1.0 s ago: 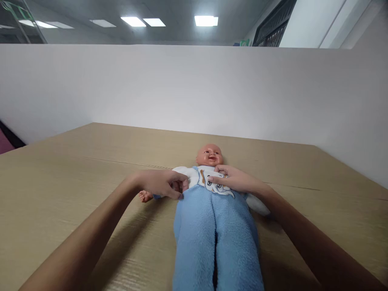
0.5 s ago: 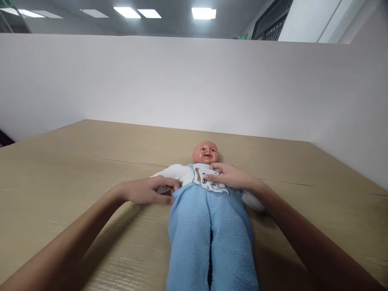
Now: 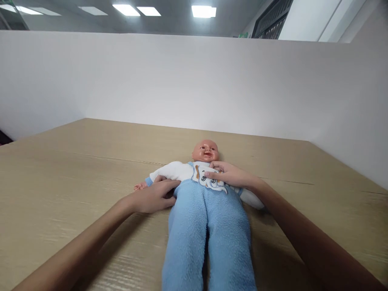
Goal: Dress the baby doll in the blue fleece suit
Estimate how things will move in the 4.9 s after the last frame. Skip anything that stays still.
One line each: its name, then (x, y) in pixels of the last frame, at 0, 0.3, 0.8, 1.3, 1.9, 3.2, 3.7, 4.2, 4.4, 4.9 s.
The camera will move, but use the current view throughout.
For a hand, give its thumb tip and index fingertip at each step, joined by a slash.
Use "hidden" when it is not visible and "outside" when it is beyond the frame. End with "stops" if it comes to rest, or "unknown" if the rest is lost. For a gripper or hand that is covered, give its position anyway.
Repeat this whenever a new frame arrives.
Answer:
left hand: (178, 197)/(179, 197) (181, 185)/(181, 189) (179, 188)/(180, 188) (181, 173)/(187, 167) (231, 174)/(232, 171) (224, 168)/(222, 167) (217, 164)/(218, 160) (217, 167)/(219, 165) (220, 171)/(220, 166) (218, 166)/(213, 164)
right hand: (203, 174)/(208, 177) (204, 175)/(207, 174) (207, 170)/(211, 171) (264, 210)/(262, 191) (257, 176)/(260, 163) unknown

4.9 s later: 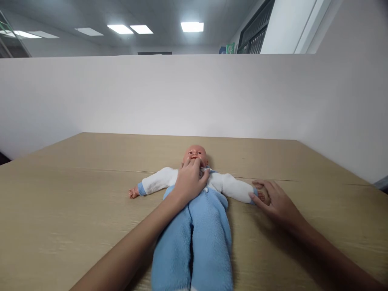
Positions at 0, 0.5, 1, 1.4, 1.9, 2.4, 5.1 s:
blue fleece suit: (193, 209) (192, 209) (194, 208) (195, 210) (194, 210) (190, 211) (149, 196)
left hand: (208, 170)/(204, 168) (171, 187)/(171, 190) (171, 186)/(171, 192) (208, 180)/(209, 177) (229, 198)/(231, 181) (221, 172)/(218, 166) unknown
right hand: (252, 194)/(254, 184) (220, 195)/(220, 202) (224, 195)/(226, 193) (248, 202)/(249, 185) (251, 200)/(252, 190) (229, 205)/(224, 192) (186, 190)/(184, 188)

